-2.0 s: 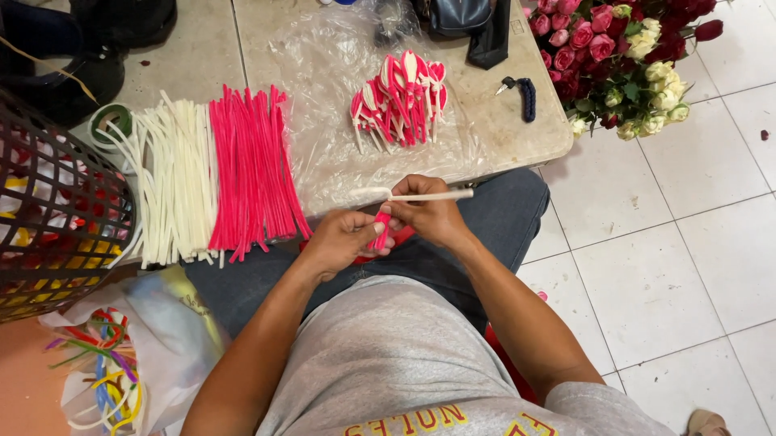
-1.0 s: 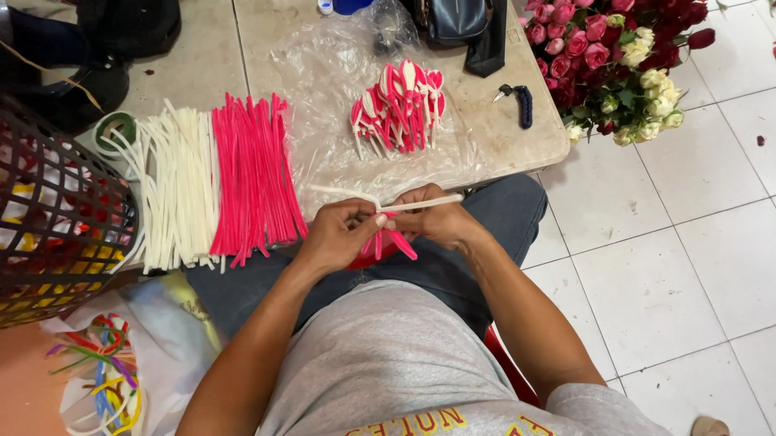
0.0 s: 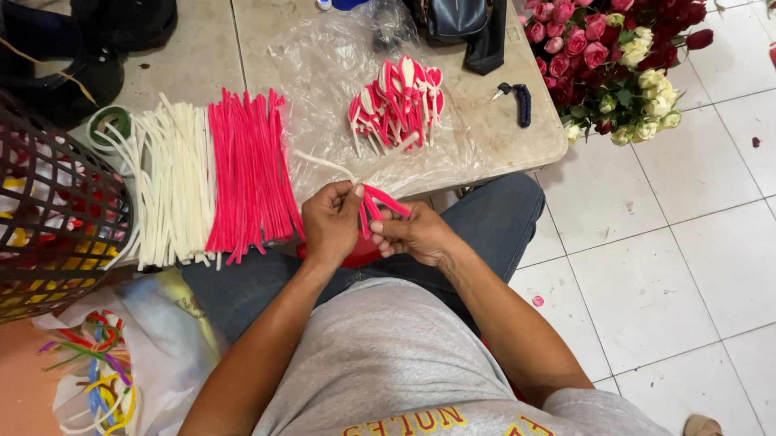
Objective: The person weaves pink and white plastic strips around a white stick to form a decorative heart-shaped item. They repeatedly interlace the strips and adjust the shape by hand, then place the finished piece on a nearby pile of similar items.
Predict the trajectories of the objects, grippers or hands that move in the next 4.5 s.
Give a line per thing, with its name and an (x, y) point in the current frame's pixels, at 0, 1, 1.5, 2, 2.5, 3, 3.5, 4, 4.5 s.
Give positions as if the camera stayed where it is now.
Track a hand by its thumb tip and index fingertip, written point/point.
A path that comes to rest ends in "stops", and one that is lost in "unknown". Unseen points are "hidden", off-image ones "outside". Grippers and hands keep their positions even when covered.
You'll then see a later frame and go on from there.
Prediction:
left hand: (357, 187)/(357, 187) (358, 185)/(356, 184) (364, 184)/(360, 183) (358, 183)/(355, 185) (352, 182)/(351, 185) (353, 176)/(351, 194) (356, 184)/(359, 194) (368, 199)/(367, 206) (365, 185)/(366, 189)
right hand: (370, 227)/(373, 225) (371, 219)/(366, 225) (363, 220)/(360, 231) (360, 223)/(359, 235) (353, 226)/(356, 241) (359, 225)/(363, 240) (361, 224)/(364, 239) (382, 211)/(379, 207) (374, 200)/(375, 198)

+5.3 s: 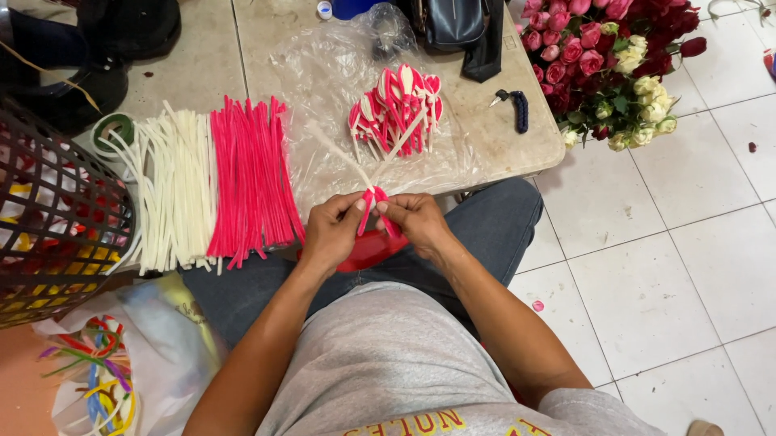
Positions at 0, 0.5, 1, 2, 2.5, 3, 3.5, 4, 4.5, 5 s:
pink and white pipe-cleaner petal: (373, 207) (372, 207) (378, 204) (373, 209) (381, 195) (372, 200) (375, 200) (382, 208) (378, 227) (378, 228)
left hand: (366, 200)/(368, 191) (367, 206)/(361, 205) (381, 210)/(380, 210) (364, 223)/(367, 223) (374, 210)/(377, 206) (360, 213)/(364, 208) (363, 214)/(368, 210) (377, 222)/(382, 222) stops
right hand: (378, 204)/(375, 208) (376, 201)/(376, 205) (379, 195)/(375, 200) (372, 193)/(373, 201) (391, 173)/(383, 180) (396, 185)/(401, 174) (386, 184)/(387, 197) (378, 187)/(383, 200) (376, 206)/(384, 216) (374, 214)/(379, 215)

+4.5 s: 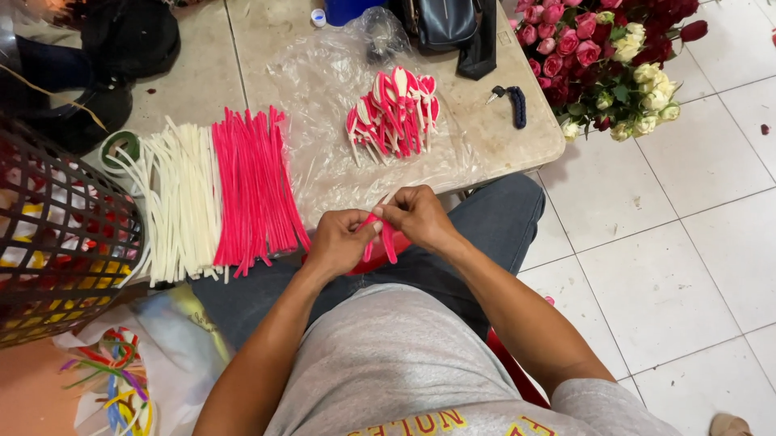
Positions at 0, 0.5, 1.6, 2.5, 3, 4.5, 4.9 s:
pink and white pipe-cleaner petal: (378, 230) (378, 232) (379, 240) (369, 222) (369, 216) (367, 211) (361, 205)
left hand: (378, 224)/(381, 222) (378, 226)/(381, 224) (368, 220)/(373, 218) (373, 224)/(375, 218) (371, 220)/(376, 224) (378, 206)/(376, 219) (374, 202)/(370, 218)
right hand: (375, 210)/(383, 219) (374, 218)/(379, 219) (377, 221)/(377, 221) (375, 203)/(376, 204) (384, 202)/(377, 201) (381, 202)/(375, 193) (374, 209)/(364, 198)

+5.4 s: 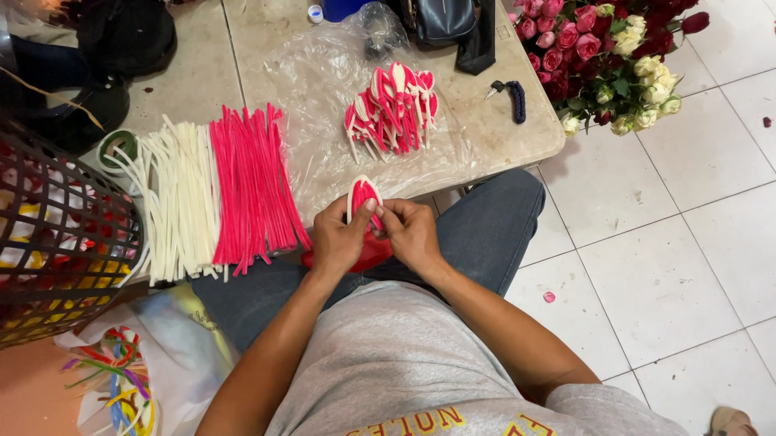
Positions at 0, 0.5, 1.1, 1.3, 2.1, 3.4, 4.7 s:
pink and white pipe-cleaner petal: (365, 201) (367, 203) (372, 217) (370, 205) (374, 242) stops
left hand: (373, 201)/(369, 210) (360, 199)/(355, 197) (363, 205)/(362, 202) (352, 194)/(352, 195) (372, 238)/(370, 230) (370, 229)/(365, 190) (368, 234)/(373, 232)
right hand: (376, 208)/(369, 209) (375, 207)/(371, 206) (378, 215)/(375, 216) (369, 221)/(373, 199) (384, 205)/(386, 205) (374, 217)/(375, 218) (376, 210)/(375, 215)

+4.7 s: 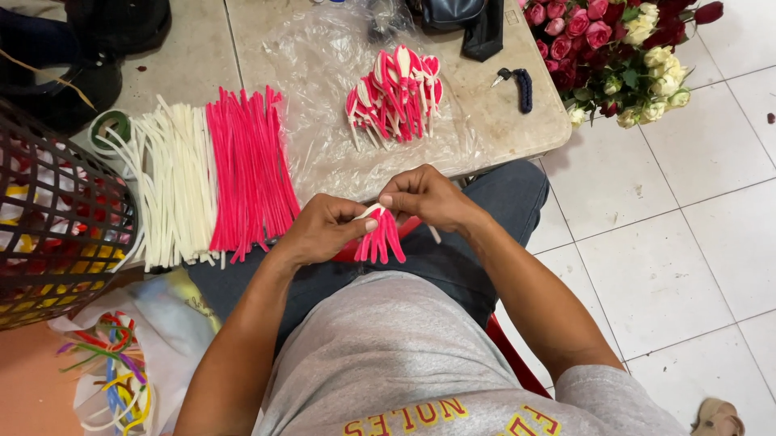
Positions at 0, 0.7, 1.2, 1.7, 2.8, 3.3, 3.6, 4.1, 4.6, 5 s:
pink and white pipe-cleaner petal: (380, 230) (376, 228) (374, 211) (373, 233) (376, 221) (389, 226) stops
left hand: (369, 224)/(374, 221) (372, 219)/(376, 218) (390, 219)/(364, 196) (386, 234)/(375, 242) (375, 214)/(374, 217) (374, 220)/(379, 216) (372, 222)/(378, 222) (377, 224)/(378, 223) (381, 219)/(382, 221) (384, 225)/(382, 224)
right hand: (379, 199)/(377, 204) (377, 207)/(378, 206) (379, 193)/(380, 192) (378, 213)/(377, 212) (395, 233)/(402, 223) (380, 220)/(384, 218) (386, 220)/(391, 220) (379, 218)/(386, 220) (380, 209)/(386, 208) (382, 200)/(389, 208)

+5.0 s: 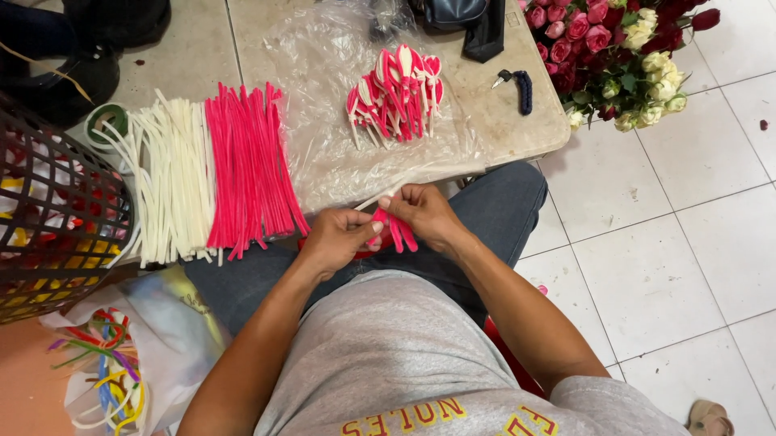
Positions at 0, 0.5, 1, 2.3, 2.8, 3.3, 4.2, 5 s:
pink and white pipe-cleaner petal: (390, 223) (384, 204) (385, 206) (385, 199) (388, 213) (385, 213) (377, 208) (381, 224)
left hand: (383, 224)/(380, 222) (367, 203)/(374, 212) (382, 210)/(384, 210) (381, 217)/(385, 230) (378, 220)/(377, 207) (382, 216)/(380, 207) (378, 217)/(374, 214) (374, 221)/(381, 229)
right hand: (382, 198)/(388, 207) (375, 196)/(378, 200) (378, 199)/(383, 203) (376, 205)/(386, 201) (383, 228)/(393, 220) (382, 223)/(388, 218) (373, 212)/(379, 210) (372, 203)/(375, 205)

